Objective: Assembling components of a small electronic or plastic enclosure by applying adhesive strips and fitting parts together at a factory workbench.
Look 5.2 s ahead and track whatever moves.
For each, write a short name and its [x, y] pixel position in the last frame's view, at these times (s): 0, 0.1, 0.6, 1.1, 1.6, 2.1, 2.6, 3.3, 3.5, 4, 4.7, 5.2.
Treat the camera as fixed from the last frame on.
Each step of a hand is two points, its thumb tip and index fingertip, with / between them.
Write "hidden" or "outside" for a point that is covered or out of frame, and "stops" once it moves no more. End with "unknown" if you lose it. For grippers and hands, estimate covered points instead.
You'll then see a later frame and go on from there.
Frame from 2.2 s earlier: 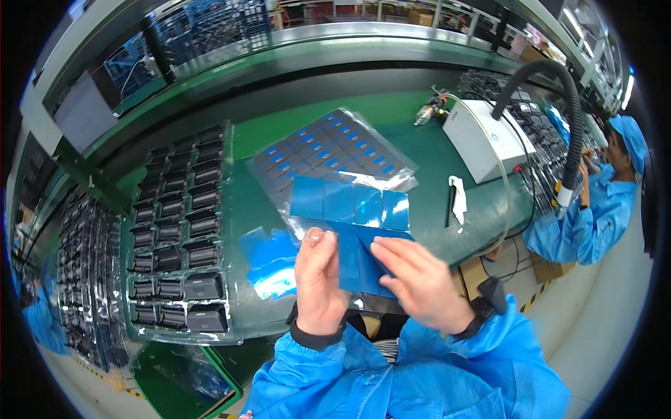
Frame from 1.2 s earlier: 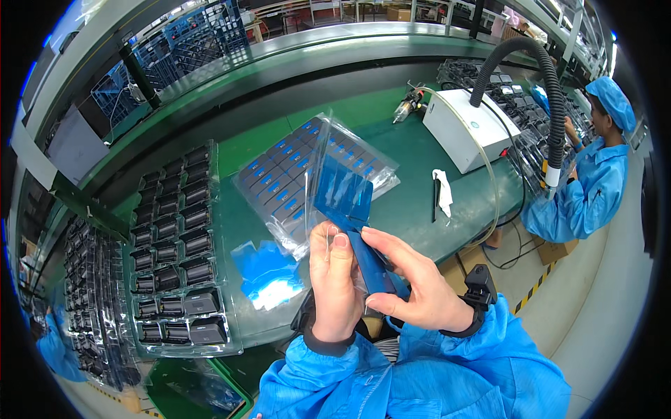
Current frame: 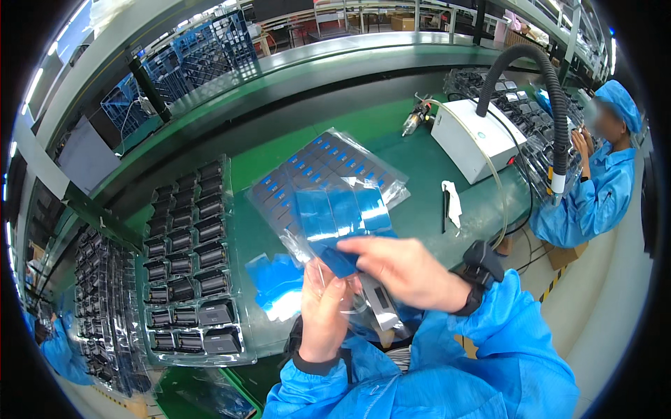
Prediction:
clear plastic carrier sheet: [338, 246] [332, 245] [330, 259] [292, 281] [285, 298] [296, 299] [337, 314] [320, 287] [319, 291] [296, 291] [300, 280] [298, 289]
first bunch of blue-backed faceplates: [338, 260] [343, 261] [407, 178] [368, 185] [335, 191] [335, 191] [335, 191] [335, 191] [335, 191] hidden hidden hidden
second bunch of blue-backed faceplates: hidden hidden hidden hidden hidden hidden hidden [332, 259] [338, 278] [330, 189] [329, 197] [329, 197]
third bunch of blue-backed faceplates: hidden hidden hidden hidden hidden hidden hidden hidden hidden hidden [329, 280] [377, 201]
gray faceplate with window: [380, 302] [376, 300] [356, 294] [277, 335] [291, 356] hidden hidden hidden hidden hidden [348, 338] [327, 349]
left hand: [344, 278]/[334, 255] [352, 280]/[338, 259] [321, 272]/[306, 263] [257, 292]/[248, 278] [256, 321]/[260, 304] [295, 311]/[309, 294] [325, 306]/[333, 286] [327, 301]/[329, 295] [326, 306]/[330, 298] [294, 302]/[286, 297] [317, 297]/[308, 288] [300, 299]/[301, 284]
right hand: [363, 265]/[349, 244] [354, 279]/[344, 251] [425, 158]/[408, 159] [348, 183]/[341, 169] [236, 219]/[239, 208] [263, 231]/[259, 211] [322, 312]/[308, 278] [350, 255]/[345, 243] [349, 292]/[335, 271] [344, 202]/[340, 181] [347, 298]/[332, 271] [390, 205]/[373, 189]

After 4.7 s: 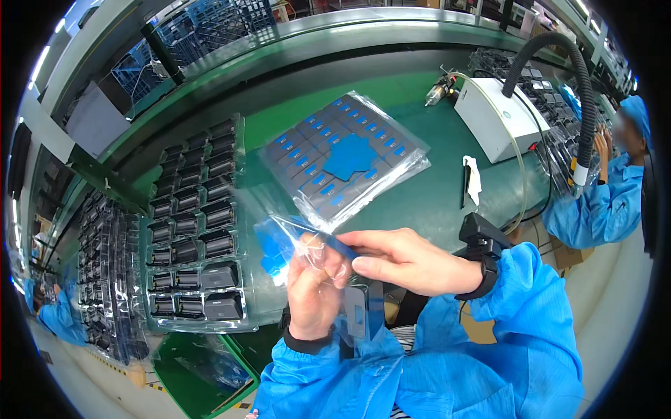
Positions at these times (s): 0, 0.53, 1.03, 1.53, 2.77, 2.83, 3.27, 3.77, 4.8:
clear plastic carrier sheet: [309, 246] [306, 256] [336, 256] [272, 251] [336, 246] [338, 247] [342, 261] [362, 255] [274, 237]
third bunch of blue-backed faceplates: [342, 247] [397, 165] [356, 190] [347, 151] [348, 146] [348, 146] [348, 146] [348, 146] hidden
fourth bunch of blue-backed faceplates: hidden hidden hidden hidden [317, 191] [319, 191] [332, 221] [363, 193] [347, 147]
fifth bunch of blue-backed faceplates: hidden hidden hidden hidden hidden hidden hidden [406, 256] [342, 231]
gray faceplate with window: [356, 312] [334, 323] hidden hidden hidden hidden hidden hidden [339, 285]
left hand: [326, 265]/[318, 255] [309, 266]/[310, 250] [317, 279]/[326, 234] [282, 287]/[278, 242] [308, 249]/[322, 231] [304, 245]/[323, 229] [336, 255]/[337, 231] [340, 254]/[355, 241] [242, 254]/[256, 219]
right hand: [359, 268]/[344, 238] [411, 172]/[393, 153] [356, 175]/[346, 170] [340, 172]/[341, 143] [343, 212]/[338, 172] [346, 216]/[341, 172] [345, 240]/[339, 222] [379, 177]/[380, 188] [351, 169]/[359, 142]

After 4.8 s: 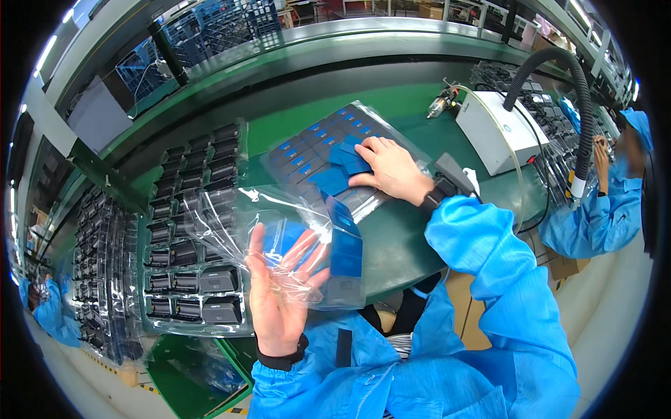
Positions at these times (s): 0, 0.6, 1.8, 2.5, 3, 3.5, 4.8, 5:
clear plastic carrier sheet: [278, 243] [297, 230] [319, 260] [292, 249] [291, 260] [248, 291] hidden hidden
fifth bunch of blue-backed faceplates: [345, 239] [332, 210] [353, 211] [355, 160] stops
gray faceplate with window: [341, 292] hidden hidden hidden [370, 260] [386, 252] [394, 272] [397, 278]
left hand: [245, 258]/[260, 224] [266, 240]/[307, 224] [312, 259]/[330, 228] [275, 262]/[273, 228] [279, 267]/[280, 228] [243, 290]/[250, 249] [355, 304]/[336, 280] [385, 297]/[370, 252]
right hand: [354, 178]/[363, 151] [357, 255]/[356, 216] [368, 208]/[362, 203] [355, 280]/[356, 235] [386, 271]/[390, 252] [413, 265]/[415, 247] [409, 290]/[415, 267] [416, 293]/[417, 269]

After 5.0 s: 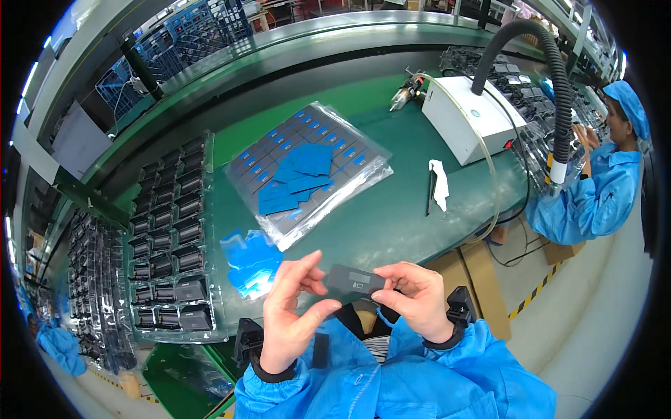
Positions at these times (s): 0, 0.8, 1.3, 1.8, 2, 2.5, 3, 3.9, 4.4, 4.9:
gray faceplate with window: [354, 280] [383, 264] [393, 246] [411, 257] [452, 280] [524, 305] [526, 305] [465, 273] [452, 260] [397, 280]
dark gray plastic enclosure: [189, 260] [189, 260] [191, 256] [196, 273] [338, 269] [524, 218] [532, 210] [348, 282] stops
left hand: [338, 299]/[318, 255] [174, 307]/[156, 280] [187, 254]/[185, 238] [207, 300]/[188, 257] [346, 291]/[328, 252] [531, 234]/[522, 200] [539, 222]/[528, 193] [360, 299]/[333, 260] stops
right hand: [376, 294]/[376, 270] [386, 274]/[386, 255] [392, 265]/[390, 246] [406, 278]/[406, 254] [435, 294]/[439, 268] [510, 317]/[522, 298] [513, 316]/[522, 297] [450, 292]/[458, 265] [441, 282]/[447, 259] [413, 292]/[416, 265]

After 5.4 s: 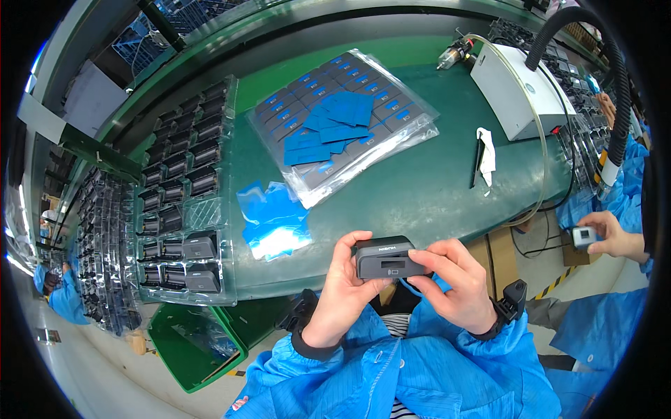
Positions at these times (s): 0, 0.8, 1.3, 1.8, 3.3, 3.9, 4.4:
gray faceplate with window: [393, 266] [403, 275] [399, 266] [392, 264] [403, 253] [391, 266] [375, 264]
dark gray plastic enclosure: [384, 258] [386, 254] [393, 259] [388, 259] [382, 237] [389, 260] [375, 258]
left hand: [395, 280]/[373, 233] [395, 274]/[374, 231] [401, 280]/[381, 236] [399, 276]/[379, 234] [388, 262]/[379, 230] [366, 270]/[372, 240] [355, 269]/[360, 244]
right hand: [415, 281]/[418, 254] [429, 288]/[435, 263] [427, 281]/[427, 255] [419, 279]/[418, 252] [416, 258]/[427, 256] [421, 247]/[416, 260] [403, 260]/[400, 266]

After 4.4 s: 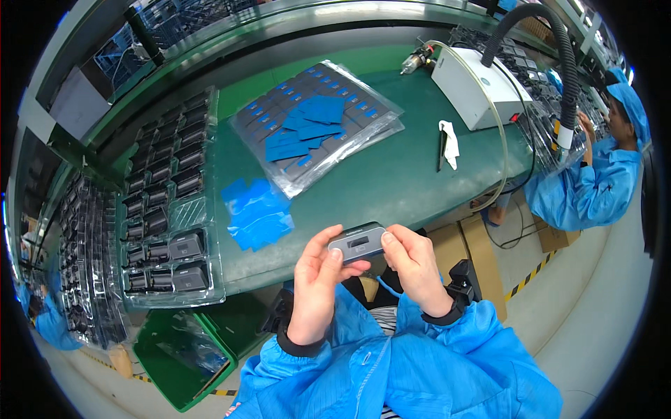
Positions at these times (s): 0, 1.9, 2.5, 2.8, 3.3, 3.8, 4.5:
dark gray plastic enclosure: [356, 242] [188, 213] stops
gray faceplate with window: hidden [362, 105] [368, 226] [384, 241] [393, 231] [422, 208] [423, 226]
blue and clear backing film: hidden [357, 102] [369, 233] [379, 244] [387, 233] [386, 214] [364, 212]
left hand: [340, 249]/[342, 228] [313, 242]/[311, 220] [366, 207]/[369, 218] [383, 220]/[385, 226] [390, 209]/[386, 215] [374, 199]/[367, 205] [182, 179]/[179, 164]
right hand: [384, 238]/[381, 247] [383, 112]/[385, 109] [391, 232]/[392, 225] [400, 246]/[404, 225] [415, 235]/[418, 222] [437, 214]/[446, 197] [422, 242]/[435, 219]

